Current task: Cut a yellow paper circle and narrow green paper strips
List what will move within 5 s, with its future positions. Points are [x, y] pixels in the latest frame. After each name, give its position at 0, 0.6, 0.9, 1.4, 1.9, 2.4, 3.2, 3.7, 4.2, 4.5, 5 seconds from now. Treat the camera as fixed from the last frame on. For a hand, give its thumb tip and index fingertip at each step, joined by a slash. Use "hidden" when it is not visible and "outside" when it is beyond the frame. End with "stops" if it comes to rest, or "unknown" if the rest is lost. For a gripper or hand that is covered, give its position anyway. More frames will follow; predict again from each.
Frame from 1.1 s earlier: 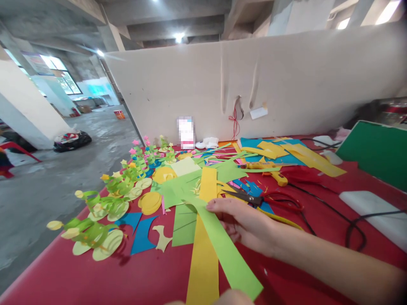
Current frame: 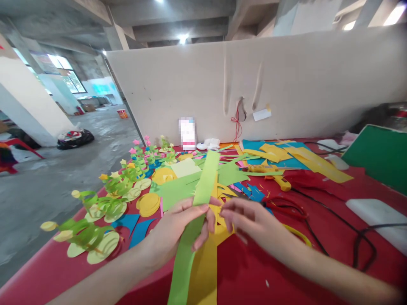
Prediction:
long light green paper strip: [194, 222] [210, 228] [207, 227] [187, 234] [190, 236] [192, 242] [189, 247] [188, 248] [191, 258] [200, 248] [200, 250]
left hand: [210, 206]/[219, 217] [232, 256]/[230, 235] [226, 236]/[228, 224] [228, 197]/[238, 187] [231, 202]/[232, 194] [230, 202]/[230, 199] [230, 202]/[227, 205] [229, 201]/[226, 205] [227, 193]/[232, 199] [231, 198]/[240, 202] [236, 207]/[241, 223]
right hand: [218, 220]/[220, 227] [232, 185]/[232, 186] [239, 182]/[238, 182] [237, 202]/[226, 206] [236, 202]/[238, 197] [236, 212]/[238, 212] [235, 206]/[240, 213] [226, 202]/[225, 202] [239, 197]/[241, 202] [239, 192]/[241, 198] [233, 198]/[235, 208]

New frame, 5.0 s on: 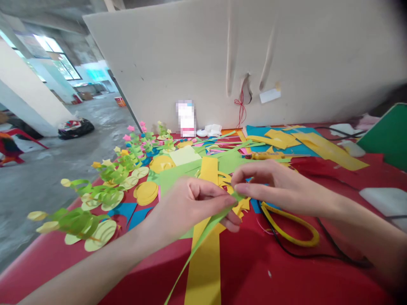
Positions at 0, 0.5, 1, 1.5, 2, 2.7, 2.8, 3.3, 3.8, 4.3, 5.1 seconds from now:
long light green paper strip: [196, 247] [206, 249] [208, 237] [214, 234] [237, 238] [232, 239] [233, 241] [233, 235] [231, 231] [236, 239] [249, 223]
left hand: [239, 198]/[244, 216] [246, 214]/[247, 236] [238, 215]/[234, 238] [234, 221]/[226, 236] [238, 245]/[232, 256] [229, 242]/[226, 260] [231, 246]/[233, 257] [229, 241]/[225, 267] [221, 242]/[215, 263] [231, 247]/[225, 266] [227, 236]/[221, 258]
right hand: [235, 188]/[237, 198] [254, 176]/[255, 185] [265, 189]/[267, 196] [254, 192]/[249, 198] [247, 236]/[267, 254] [249, 238]/[256, 253] [253, 241]/[265, 264] [262, 228]/[276, 249] [266, 216]/[258, 219] [249, 240]/[256, 265] [263, 220]/[268, 236]

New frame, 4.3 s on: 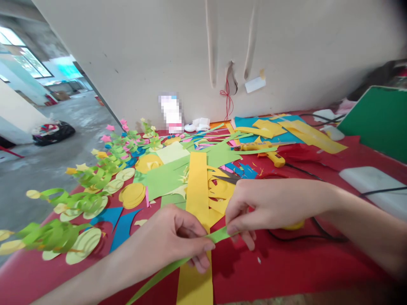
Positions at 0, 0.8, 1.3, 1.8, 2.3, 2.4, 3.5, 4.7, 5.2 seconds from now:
long light green paper strip: [223, 234] [235, 217] [238, 229] [243, 235] [244, 243] [243, 243] [276, 189] [262, 189] [249, 214]
left hand: [218, 242]/[213, 262] [213, 232]/[208, 255] [222, 240]/[220, 269] [226, 244]/[225, 280] [227, 240]/[229, 278] [227, 242]/[226, 279] [191, 187]/[196, 196] [182, 185]/[185, 188] [208, 210]/[215, 208]
right hand: [234, 234]/[242, 257] [248, 212]/[254, 226] [235, 230]/[233, 243] [234, 244]/[236, 262] [234, 242]/[237, 264] [234, 242]/[236, 264] [255, 194]/[266, 205] [248, 188]/[268, 203] [231, 209]/[248, 221]

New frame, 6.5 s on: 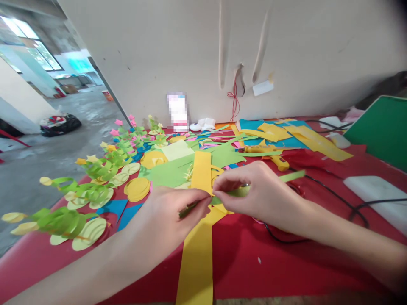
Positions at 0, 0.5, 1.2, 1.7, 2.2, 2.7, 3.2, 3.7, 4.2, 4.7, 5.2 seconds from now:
long light green paper strip: [240, 192] [244, 196] [233, 190] [228, 196] [208, 197] [203, 196] [203, 203] [203, 203] [212, 214] [198, 197] [205, 205]
left hand: [206, 201]/[209, 214] [202, 202]/[204, 212] [197, 201]/[197, 188] [199, 208]/[205, 208] [196, 204]/[203, 200] [195, 198]/[198, 201] [202, 204]/[206, 213] [213, 201]/[210, 232] [213, 218]/[213, 246] [207, 197]/[207, 225] [213, 209]/[211, 235]
right hand: [223, 195]/[216, 200] [226, 198]/[221, 203] [229, 189]/[226, 194] [223, 196]/[215, 200] [222, 193]/[215, 202] [231, 187]/[225, 193] [252, 157]/[255, 159] [235, 174]/[230, 176] [224, 208]/[221, 212] [249, 167]/[251, 171] [225, 188]/[224, 188]

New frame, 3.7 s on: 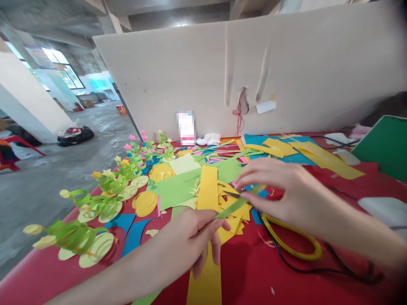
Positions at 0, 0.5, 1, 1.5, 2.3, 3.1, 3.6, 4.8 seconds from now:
long light green paper strip: [213, 222] [222, 234] [208, 216] [216, 225] [211, 216] [206, 214] [208, 220] [228, 231]
left hand: [223, 221]/[221, 254] [223, 239]/[223, 271] [218, 216]/[217, 246] [223, 229]/[221, 257] [220, 218]/[219, 241] [217, 217]/[215, 244] [222, 223]/[226, 229] [222, 231]/[227, 236]
right hand: [245, 194]/[240, 195] [234, 229]/[232, 232] [258, 185]/[260, 190] [236, 208]/[234, 208] [272, 152]/[271, 155] [253, 177]/[255, 182] [253, 196]/[245, 195] [253, 232]/[256, 251]

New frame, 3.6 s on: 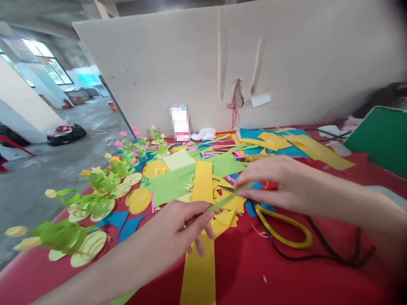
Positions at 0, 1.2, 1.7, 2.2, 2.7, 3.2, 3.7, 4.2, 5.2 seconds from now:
long light green paper strip: [200, 214] [221, 224] [251, 186] [269, 167] [270, 186] [258, 171] [238, 163] [222, 196] [229, 201]
left hand: [214, 217]/[218, 222] [215, 225]/[220, 230] [191, 193]/[192, 198] [183, 176]/[188, 172] [216, 209]/[217, 183] [219, 209]/[223, 209] [222, 212]/[223, 210] [221, 207]/[218, 228] [225, 215]/[214, 231]
right hand: [245, 189]/[237, 188] [245, 225]/[248, 243] unknown

